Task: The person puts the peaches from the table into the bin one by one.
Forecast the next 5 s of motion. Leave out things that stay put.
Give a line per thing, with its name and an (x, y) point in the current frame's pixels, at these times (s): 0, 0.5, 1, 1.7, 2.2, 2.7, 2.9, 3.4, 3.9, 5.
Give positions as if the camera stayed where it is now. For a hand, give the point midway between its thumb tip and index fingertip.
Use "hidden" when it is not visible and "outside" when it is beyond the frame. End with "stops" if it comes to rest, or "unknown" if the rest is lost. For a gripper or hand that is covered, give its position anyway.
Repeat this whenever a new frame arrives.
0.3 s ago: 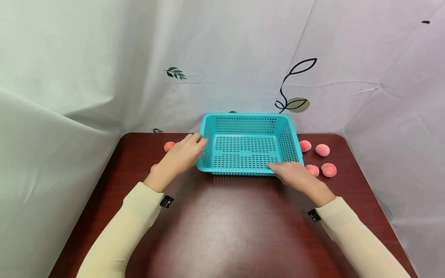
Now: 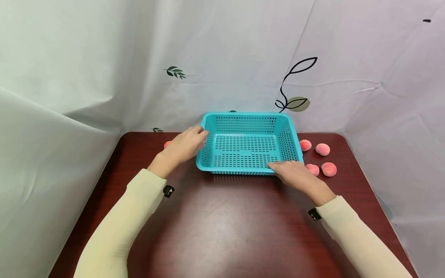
pink peach: (202, 134) (212, 131) (221, 128) (227, 129) (227, 131) hidden hidden hidden (224, 139) (224, 139)
left hand: (204, 139) (214, 132) (222, 130) (226, 131) (225, 134) (226, 139) (226, 140) (227, 141) (224, 133) (188, 130)

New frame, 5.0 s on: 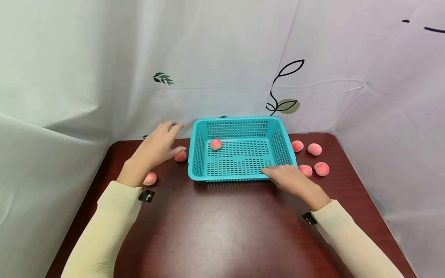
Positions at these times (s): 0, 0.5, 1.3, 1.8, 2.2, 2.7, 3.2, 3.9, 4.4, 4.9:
pale pink peach: (150, 178) (150, 178) hidden hidden hidden hidden hidden (204, 134) (222, 131) (228, 133)
left hand: (179, 137) (164, 152) (154, 167) (155, 169) (154, 170) (161, 159) (176, 145) (203, 137) (222, 135) (228, 138)

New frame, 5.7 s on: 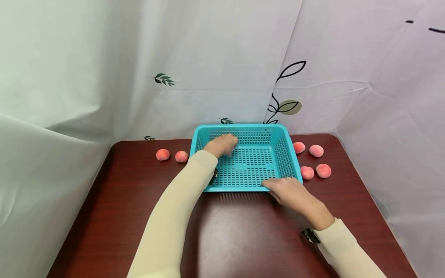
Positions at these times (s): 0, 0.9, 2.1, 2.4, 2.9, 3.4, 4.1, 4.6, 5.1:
left hand: (231, 152) (232, 156) (232, 143) (229, 140) (213, 139) (186, 136) (182, 149) (186, 155) (186, 157)

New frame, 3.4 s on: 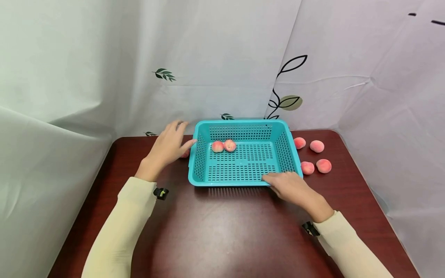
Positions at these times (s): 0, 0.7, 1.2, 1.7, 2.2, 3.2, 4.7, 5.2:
pink peach: (185, 153) (185, 153) hidden hidden hidden (182, 140) (232, 134) (240, 136)
left hand: (187, 132) (183, 145) (187, 151) (187, 153) (185, 153) (183, 143) (231, 136) (242, 137)

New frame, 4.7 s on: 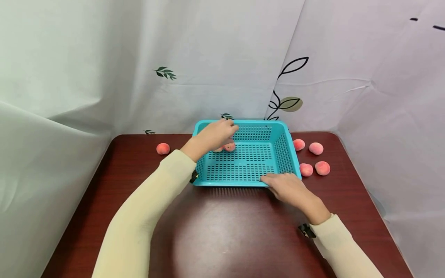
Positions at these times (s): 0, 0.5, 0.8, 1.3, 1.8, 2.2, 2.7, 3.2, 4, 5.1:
pink peach: (232, 134) (239, 137) (244, 140) hidden hidden hidden hidden (246, 146) stops
left hand: (231, 136) (241, 137) (245, 141) (247, 148) (251, 149) (251, 150) (251, 150) (251, 143) (228, 131) (169, 136)

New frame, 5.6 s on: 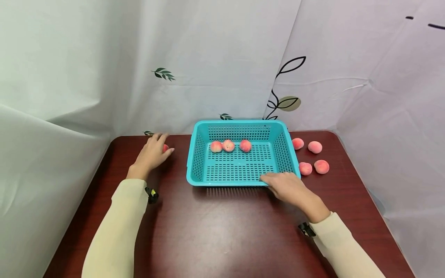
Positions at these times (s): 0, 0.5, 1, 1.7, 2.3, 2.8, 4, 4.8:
red-pink peach: (164, 148) (165, 149) (167, 147) (170, 143) (175, 132) (187, 125) (231, 126) hidden
left hand: (165, 142) (165, 147) (166, 151) (170, 145) (176, 134) (189, 128) (235, 131) (256, 138)

